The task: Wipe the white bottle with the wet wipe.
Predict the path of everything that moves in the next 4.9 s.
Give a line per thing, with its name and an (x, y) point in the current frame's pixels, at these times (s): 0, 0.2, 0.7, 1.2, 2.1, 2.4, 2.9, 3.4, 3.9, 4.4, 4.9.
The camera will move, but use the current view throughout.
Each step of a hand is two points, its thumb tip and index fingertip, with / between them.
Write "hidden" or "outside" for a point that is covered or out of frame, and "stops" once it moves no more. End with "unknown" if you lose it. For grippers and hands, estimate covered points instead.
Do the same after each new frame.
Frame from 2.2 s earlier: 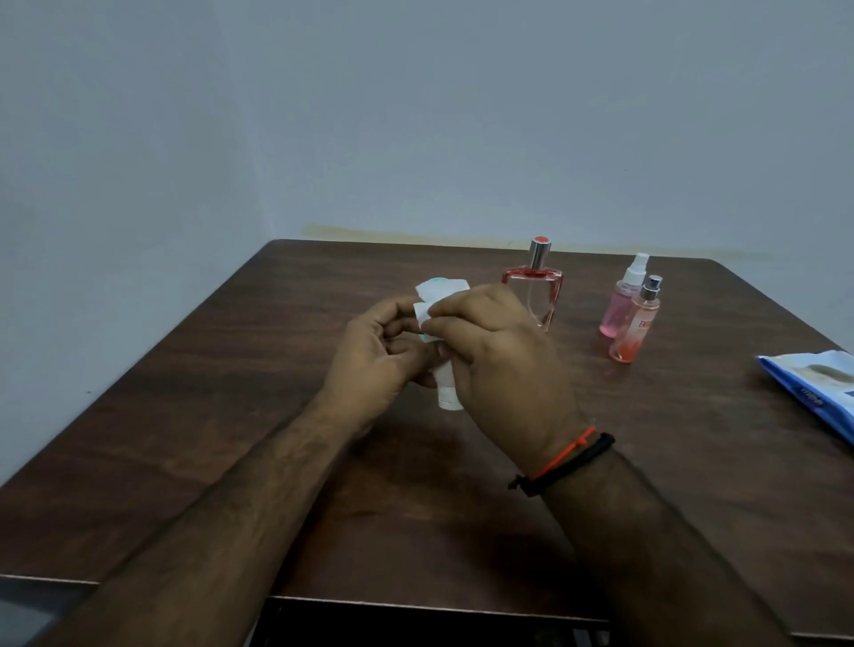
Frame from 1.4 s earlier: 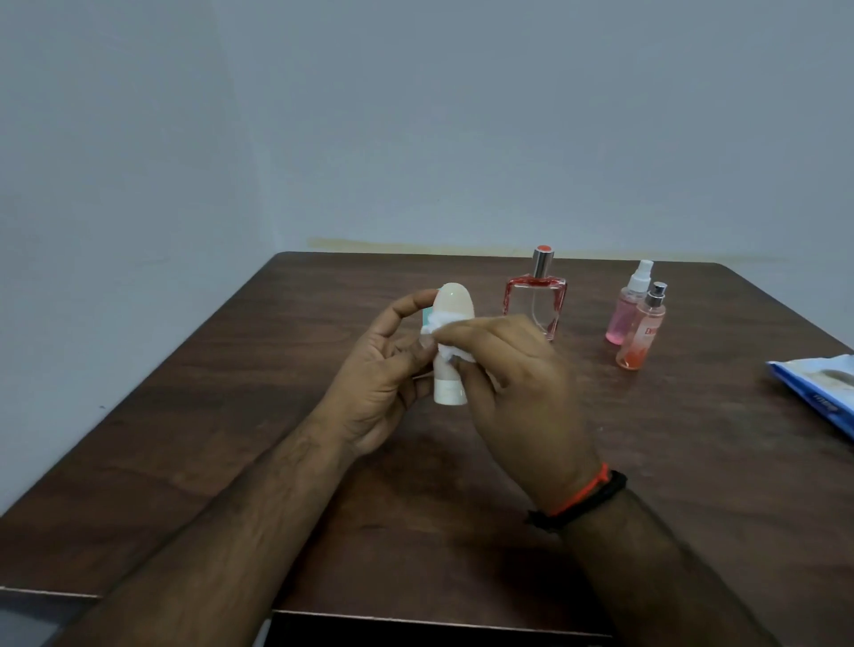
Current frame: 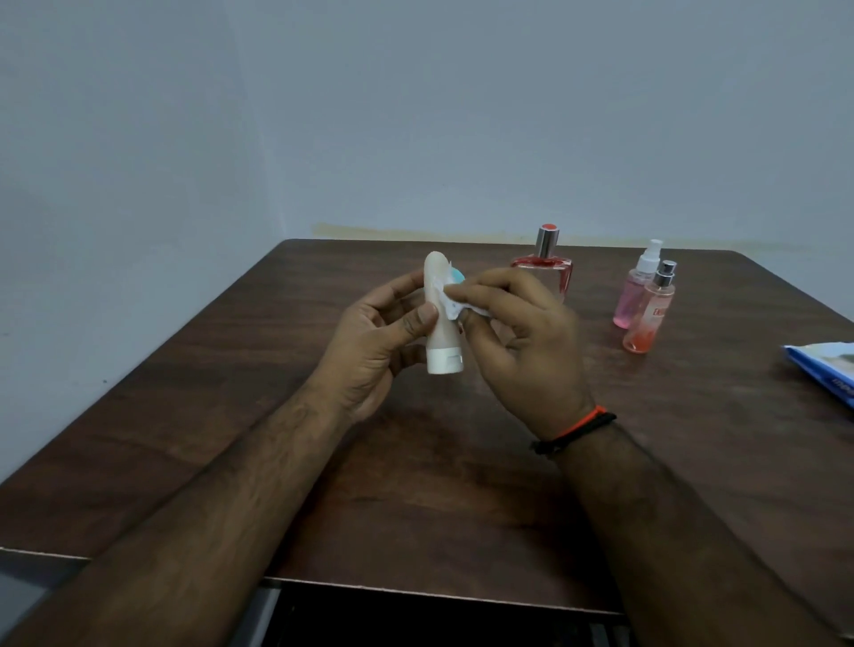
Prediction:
white squeeze bottle: (440, 312) (425, 299) (417, 308) (433, 319) (432, 326) (424, 313) (389, 292) (382, 316) (397, 314) (422, 327) (416, 318)
white wet wipe: (458, 306) (434, 334) (443, 320) (455, 295) (459, 298) (460, 300) (442, 324) (405, 332) (455, 311) (473, 303) (484, 300)
left hand: (442, 305)/(435, 273) (416, 298)/(419, 268) (423, 306)/(404, 272) (455, 327)/(423, 280) (469, 343)/(439, 291) (455, 322)/(418, 280) (394, 277)/(365, 268) (412, 290)/(379, 286) (405, 284)/(390, 294) (430, 304)/(434, 310) (420, 295)/(422, 299)
right hand: (475, 309)/(458, 285) (459, 328)/(445, 319) (459, 318)/(447, 304) (480, 298)/(463, 278) (477, 300)/(462, 274) (465, 305)/(466, 279) (454, 320)/(450, 298) (420, 328)/(405, 325) (477, 314)/(463, 296) (489, 306)/(473, 277) (474, 303)/(476, 282)

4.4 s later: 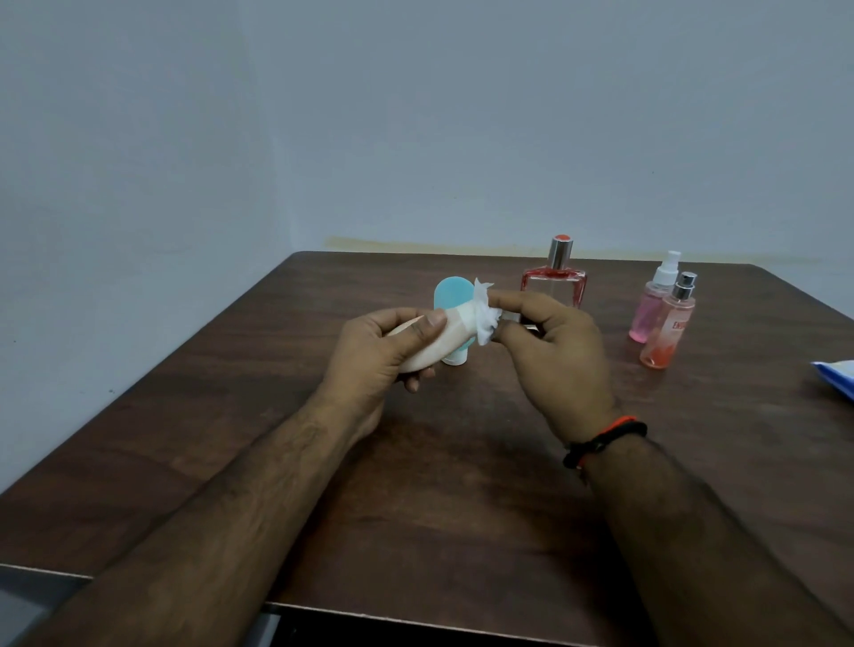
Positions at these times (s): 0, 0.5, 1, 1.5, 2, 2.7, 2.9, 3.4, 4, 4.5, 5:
white squeeze bottle: (432, 339) (426, 329) (427, 330) (435, 330) (431, 327) (427, 320) (428, 321) (410, 304) (417, 311) (416, 313) (408, 301)
white wet wipe: (484, 315) (496, 311) (490, 313) (509, 301) (478, 316) (473, 327) (468, 331) (460, 348) (473, 330) (438, 359) (442, 359)
left hand: (441, 315)/(444, 321) (431, 306)/(433, 310) (428, 309)/(428, 310) (434, 310)/(435, 312) (427, 304)/(427, 315) (420, 303)/(434, 310) (420, 305)/(430, 308) (406, 292)/(407, 293) (418, 305)/(409, 301) (413, 303)/(410, 304) (398, 290)/(404, 289)
right hand: (501, 318)/(485, 288) (486, 314)/(488, 293) (483, 317)/(479, 289) (509, 305)/(507, 276) (482, 321)/(480, 294) (472, 334)/(467, 315) (470, 336)/(463, 317) (459, 346)/(460, 333) (477, 333)/(473, 317) (458, 360)/(443, 358) (455, 363)/(442, 357)

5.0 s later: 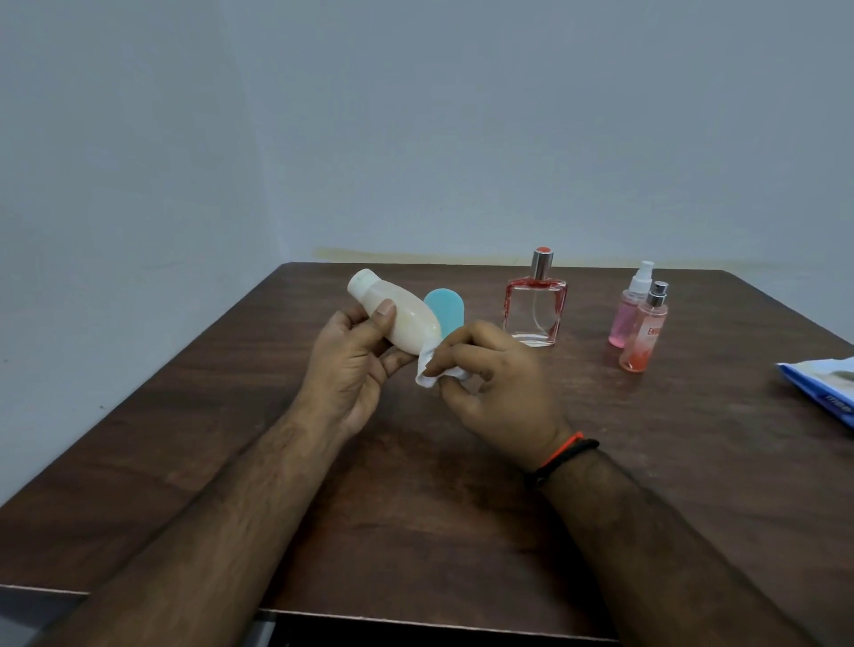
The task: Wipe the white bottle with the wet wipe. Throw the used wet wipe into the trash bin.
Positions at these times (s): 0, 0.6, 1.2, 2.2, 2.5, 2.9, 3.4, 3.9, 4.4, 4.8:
white squeeze bottle: (398, 313) (371, 272) (422, 280) (437, 287) stops
white wet wipe: (431, 368) (455, 344) (457, 339) (459, 339) (458, 340) (459, 340) (459, 340) (469, 332) (495, 350) (486, 363)
left hand: (388, 303)/(394, 302) (381, 272)/(355, 255) (430, 273)/(424, 238) (445, 288)/(435, 269) (444, 297)/(432, 270) (438, 299)/(428, 272) (439, 298)/(427, 266) (424, 303)/(422, 304) (491, 375)/(487, 343) (465, 347)/(471, 348)
right hand: (444, 372)/(431, 367) (465, 358)/(451, 349) (464, 356)/(453, 344) (469, 354)/(458, 344) (468, 355)/(459, 345) (468, 356)/(459, 344) (471, 354)/(459, 346) (472, 330)/(474, 309) (511, 343)/(509, 336) (512, 344)/(504, 340)

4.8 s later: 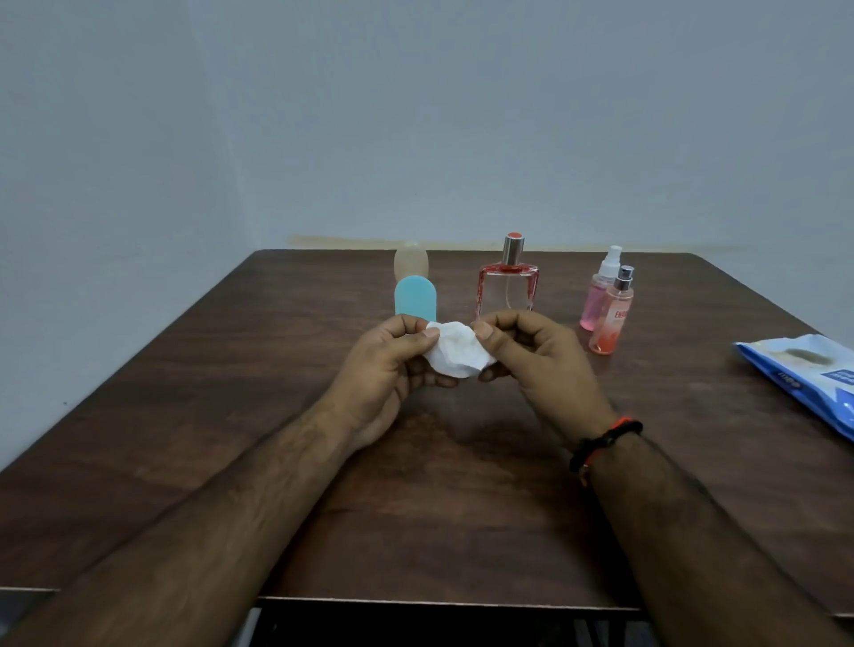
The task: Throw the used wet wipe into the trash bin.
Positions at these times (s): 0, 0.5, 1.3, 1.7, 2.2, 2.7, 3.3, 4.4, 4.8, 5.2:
white wet wipe: (456, 350) (473, 380) (449, 390) (440, 383) (471, 382) (451, 367) (462, 361) (449, 369) (436, 365) (453, 353)
left hand: (435, 334)/(442, 334) (466, 364)/(468, 329) (446, 333)/(451, 337) (449, 331)/(458, 340) (444, 332)/(432, 313) (445, 366)/(438, 321) (439, 344)/(442, 340) (439, 356)/(439, 348) (440, 359)/(422, 323) (449, 381)/(451, 326)
right hand: (481, 330)/(473, 327) (477, 335)/(467, 338) (460, 346)/(452, 363) (468, 368)/(460, 365) (485, 342)/(474, 329) (476, 362)/(475, 322) (492, 326)/(482, 320) (471, 351)/(458, 351) (437, 379)/(448, 300) (460, 366)/(446, 334)

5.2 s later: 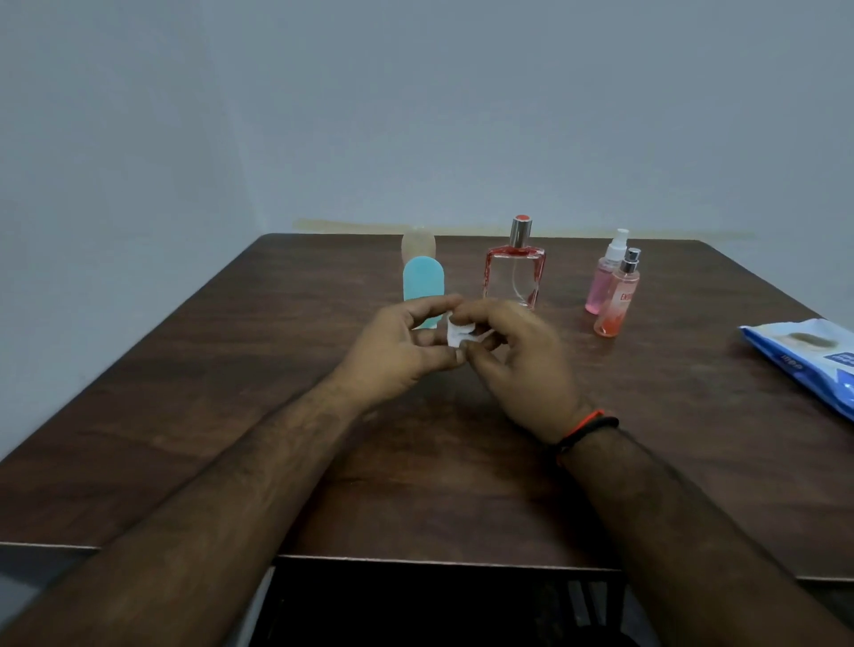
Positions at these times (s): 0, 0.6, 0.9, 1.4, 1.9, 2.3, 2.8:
white wet wipe: (460, 332) (516, 383) (632, 435) outside outside outside outside
left hand: (457, 359)/(459, 306) (504, 399)/(510, 364) (612, 449)/(626, 415) outside outside outside outside
right hand: (468, 345)/(454, 313) (513, 390)/(515, 371) (621, 444)/(627, 422) outside outside outside outside

